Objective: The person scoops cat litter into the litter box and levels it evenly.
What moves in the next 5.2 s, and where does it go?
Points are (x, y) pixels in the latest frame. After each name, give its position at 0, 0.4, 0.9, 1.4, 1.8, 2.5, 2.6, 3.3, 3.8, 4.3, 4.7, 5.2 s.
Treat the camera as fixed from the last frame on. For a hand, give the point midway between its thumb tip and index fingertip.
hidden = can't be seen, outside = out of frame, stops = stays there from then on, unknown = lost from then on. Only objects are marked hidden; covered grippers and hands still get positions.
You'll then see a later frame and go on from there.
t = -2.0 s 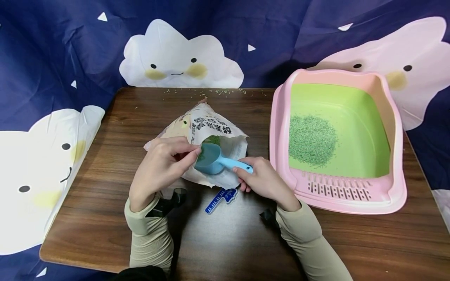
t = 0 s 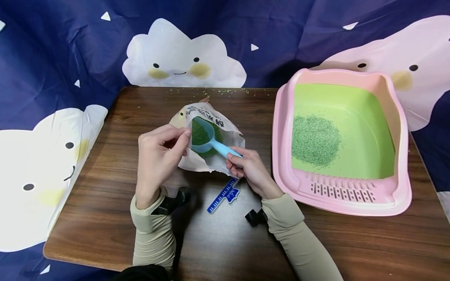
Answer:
light blue plastic scoop: (210, 141) (210, 140) (214, 137) (224, 136) (231, 137) (238, 140) (239, 140) (245, 143) (254, 144) (264, 144) (278, 139) (297, 130)
right hand: (230, 154) (230, 153) (240, 154) (256, 150) (266, 150) (280, 152) (281, 152) (291, 155) (305, 157) (319, 158) (334, 156) (351, 152)

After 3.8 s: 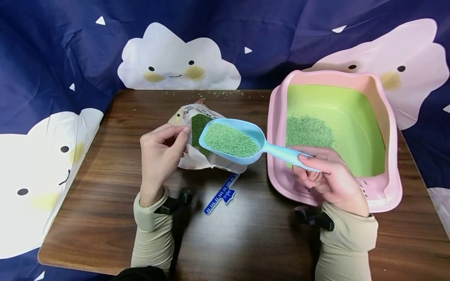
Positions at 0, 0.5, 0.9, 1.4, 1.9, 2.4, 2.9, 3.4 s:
light blue plastic scoop: (248, 144) (258, 144) (272, 139) (289, 130) (316, 119) (325, 119) (335, 117) (342, 115)
right hand: (298, 156) (311, 156) (326, 154) (342, 151) (365, 149) (371, 150) (378, 148) (376, 145)

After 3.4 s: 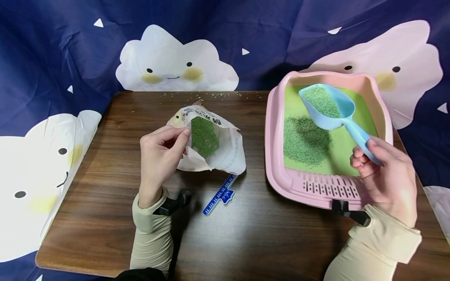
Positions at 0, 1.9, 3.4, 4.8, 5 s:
light blue plastic scoop: (338, 115) (330, 125) (321, 137) (328, 144) (334, 146)
right hand: (372, 144) (354, 146) (343, 151) (358, 155) (363, 157)

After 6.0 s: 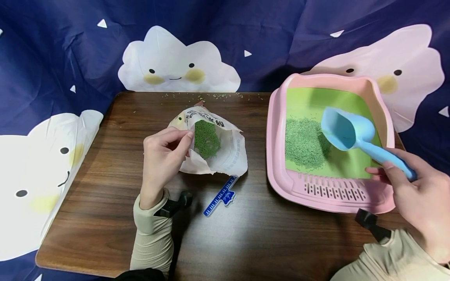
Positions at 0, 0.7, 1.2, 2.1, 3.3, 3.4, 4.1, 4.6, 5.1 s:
light blue plastic scoop: (356, 135) (357, 132) (350, 124) (309, 127) (240, 160) (238, 160) (222, 155) (215, 152) (210, 149)
left hand: (198, 136) (198, 137) (198, 137) (199, 137) (200, 141) (202, 142) (205, 147) stops
right hand: (389, 156) (390, 156) (401, 155) (371, 154) (263, 164) (261, 167) (240, 160) (233, 159) (227, 164)

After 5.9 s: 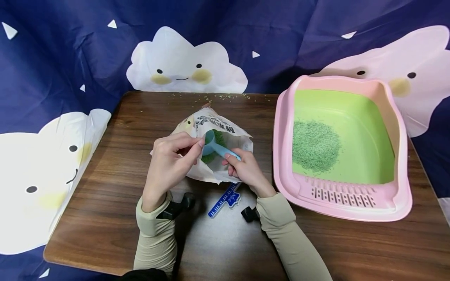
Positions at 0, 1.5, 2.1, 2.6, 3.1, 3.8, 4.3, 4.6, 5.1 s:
light blue plastic scoop: (214, 145) (233, 146) (237, 145) (244, 148) (254, 150) (276, 147) (308, 133) (336, 126) (360, 125)
left hand: (208, 146) (201, 135) stops
right hand: (230, 157) (274, 157) (281, 157) (292, 159) (306, 161) (331, 161) (365, 158) (393, 159) (409, 159)

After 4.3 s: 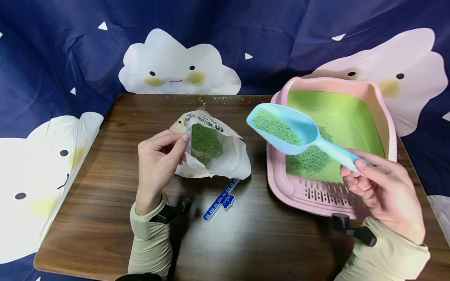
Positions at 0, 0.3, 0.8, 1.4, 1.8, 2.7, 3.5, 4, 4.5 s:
light blue plastic scoop: (301, 134) (328, 127) (351, 126) (340, 133) (329, 137) (326, 141) (325, 143) (321, 144) (320, 145)
right hand: (356, 159) (382, 159) (398, 159) (380, 159) (367, 160) (360, 161) (361, 161) (356, 161) (356, 159)

